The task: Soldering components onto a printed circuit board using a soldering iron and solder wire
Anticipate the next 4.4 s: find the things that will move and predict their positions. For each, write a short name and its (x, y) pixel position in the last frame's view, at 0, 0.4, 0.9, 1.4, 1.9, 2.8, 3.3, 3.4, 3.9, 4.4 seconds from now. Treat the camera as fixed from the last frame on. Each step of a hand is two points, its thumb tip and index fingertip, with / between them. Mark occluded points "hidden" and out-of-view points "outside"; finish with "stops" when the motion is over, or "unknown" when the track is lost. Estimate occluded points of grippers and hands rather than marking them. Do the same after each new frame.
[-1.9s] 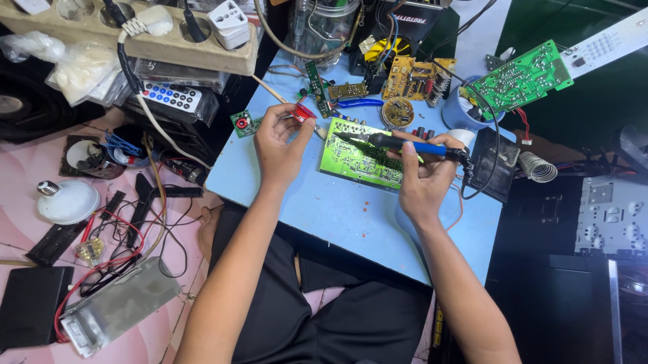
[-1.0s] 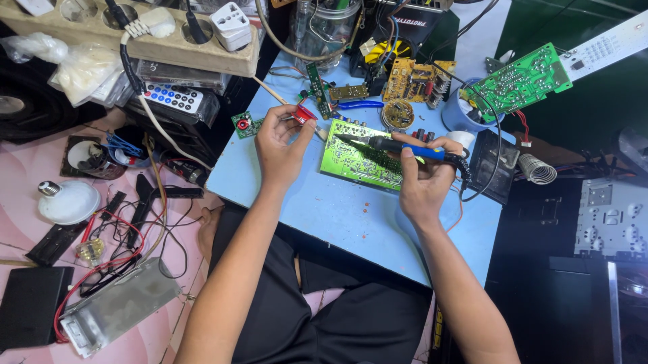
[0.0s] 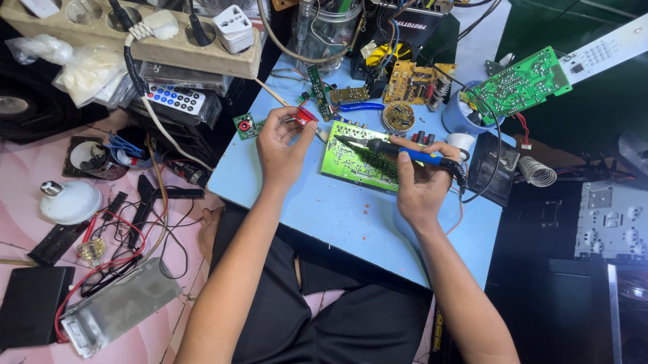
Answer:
blue and black soldering iron: (401, 152) (402, 153) (402, 152) (402, 152) (403, 153) (427, 143) (429, 142) (430, 143) (424, 143) (413, 148)
red solder wire spool: (305, 117) (305, 117) (305, 117) (305, 117) (306, 117) (317, 120) (308, 115) (311, 115) (315, 116) (322, 120)
left hand: (317, 124)/(300, 114) (316, 124)/(299, 113) (316, 124)/(300, 113) (317, 124)/(300, 113) (317, 124)/(301, 114) (324, 128)/(314, 111) (317, 125)/(305, 98) (321, 126)/(306, 101) (328, 128)/(310, 109) (329, 132)/(314, 110)
right hand: (403, 153)/(425, 152) (402, 154)/(426, 153) (402, 154)/(425, 153) (403, 153)/(424, 152) (405, 154)/(428, 153) (450, 141)/(451, 133) (450, 140)/(451, 135) (444, 141)/(453, 135) (427, 140)/(436, 136) (415, 144)/(427, 139)

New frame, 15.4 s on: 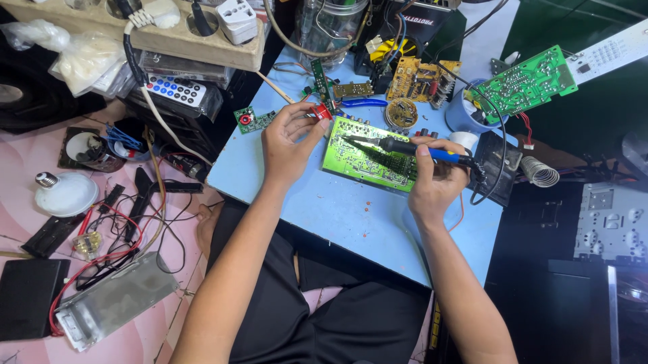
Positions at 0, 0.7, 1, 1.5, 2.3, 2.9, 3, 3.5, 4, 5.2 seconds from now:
blue and black soldering iron: (411, 149) (411, 149) (412, 148) (410, 149) (414, 147) (423, 142) stops
right hand: (420, 143)/(426, 147) (420, 143)/(426, 146) (420, 143)/(425, 147) (418, 143)/(424, 148) (425, 141)/(429, 146) (432, 135)/(432, 138) (427, 136)/(428, 139) stops

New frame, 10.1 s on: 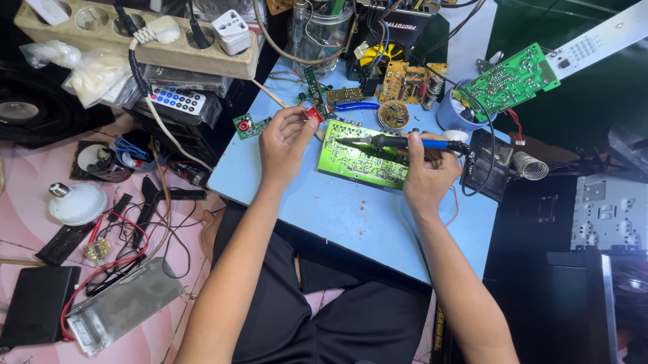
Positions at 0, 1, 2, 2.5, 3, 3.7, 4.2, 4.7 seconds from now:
red solder wire spool: (314, 116) (314, 116) (313, 116) (312, 116) (312, 116) (300, 114) (304, 111) (305, 116)
left hand: (316, 120)/(306, 110) (317, 120)/(306, 111) (316, 120)/(306, 110) (316, 121)/(305, 111) (315, 121)/(305, 112) (301, 125)/(297, 103) (303, 123)/(298, 96) (308, 123)/(303, 104)

